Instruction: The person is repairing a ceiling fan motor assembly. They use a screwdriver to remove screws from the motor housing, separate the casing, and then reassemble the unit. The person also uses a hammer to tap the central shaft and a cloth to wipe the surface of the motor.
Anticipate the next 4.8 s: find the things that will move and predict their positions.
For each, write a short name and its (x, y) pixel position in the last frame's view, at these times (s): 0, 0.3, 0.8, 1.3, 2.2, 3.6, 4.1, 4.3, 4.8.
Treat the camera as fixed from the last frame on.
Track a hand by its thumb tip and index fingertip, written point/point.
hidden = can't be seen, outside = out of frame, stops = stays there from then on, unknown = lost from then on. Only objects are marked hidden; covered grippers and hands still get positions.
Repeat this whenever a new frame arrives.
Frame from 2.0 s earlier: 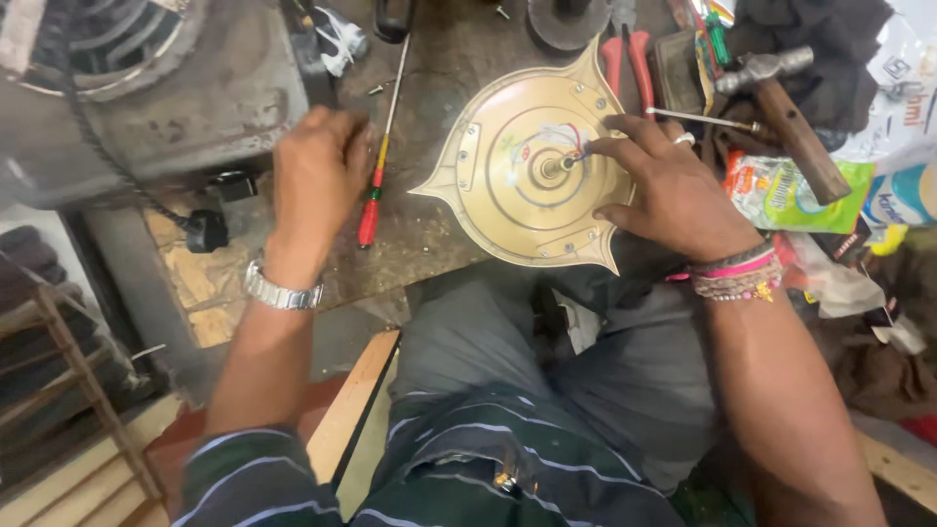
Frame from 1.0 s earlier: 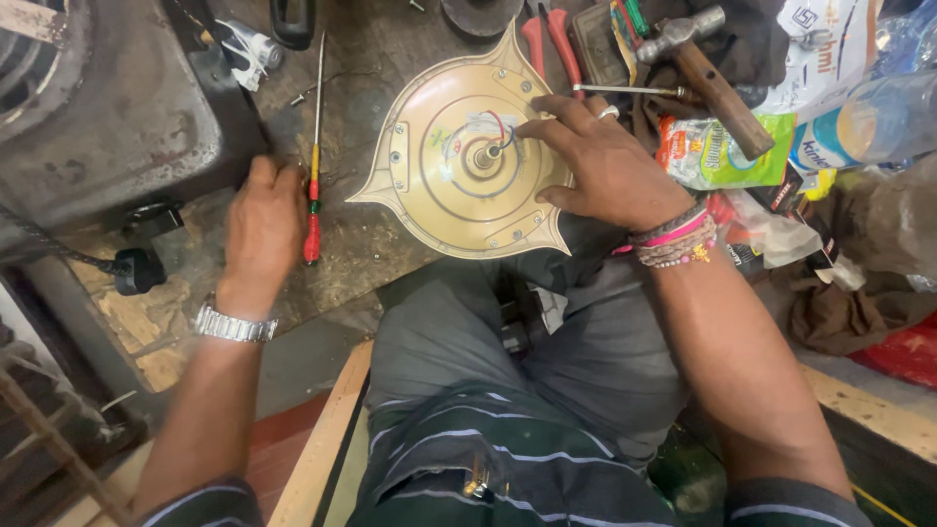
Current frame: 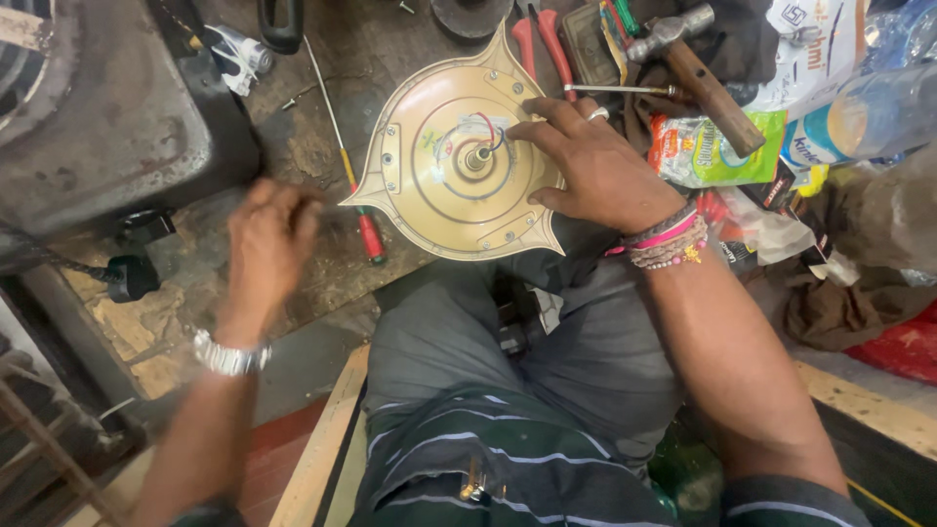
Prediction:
left hand: (319, 216)/(318, 203) (495, 238)/(498, 232) (513, 245)/(515, 236) (514, 244)/(519, 236) (512, 248)/(517, 238) (502, 183)/(461, 93) stops
right hand: (540, 202)/(510, 131) (539, 203)/(510, 133) (543, 201)/(514, 128) (544, 201)/(513, 131) (546, 200)/(516, 126) (537, 246)/(520, 208) (529, 249)/(523, 234) (563, 224)/(563, 209) (530, 247)/(533, 232)

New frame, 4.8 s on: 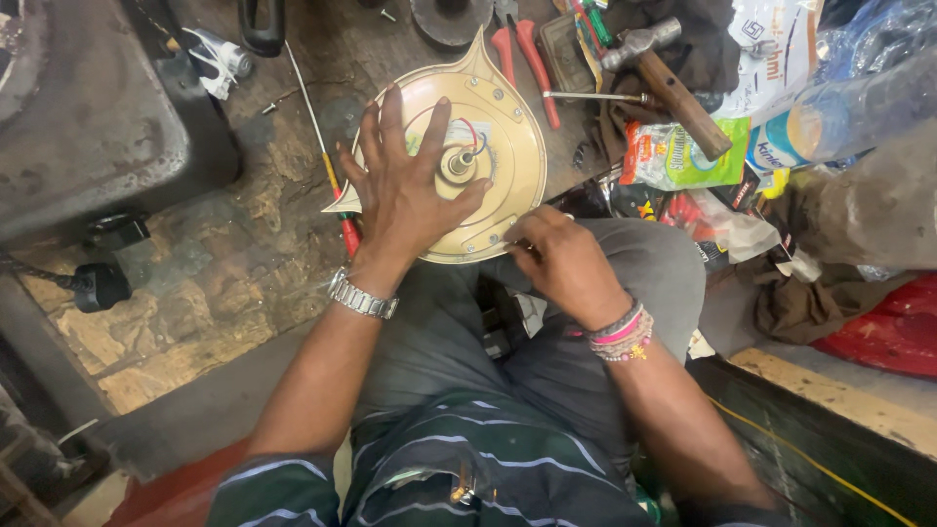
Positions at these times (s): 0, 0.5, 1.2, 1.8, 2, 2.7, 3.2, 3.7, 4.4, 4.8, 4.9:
left hand: (482, 191)/(445, 103) (481, 190)/(443, 104) (483, 189)/(444, 104) (483, 190)/(444, 104) (483, 191)/(444, 105) (485, 190)/(444, 102) (483, 190)/(443, 104) (490, 201)/(448, 106) (494, 209)/(442, 101) stops
right hand: (513, 252)/(515, 237) (498, 250)/(496, 228) (519, 261)/(497, 241) (509, 260)/(503, 244) (508, 260)/(506, 243) (512, 262)/(498, 239) (518, 266)/(499, 237) (511, 272)/(497, 242) (538, 250)/(529, 227) (649, 125)/(641, 95) (650, 111)/(645, 97)

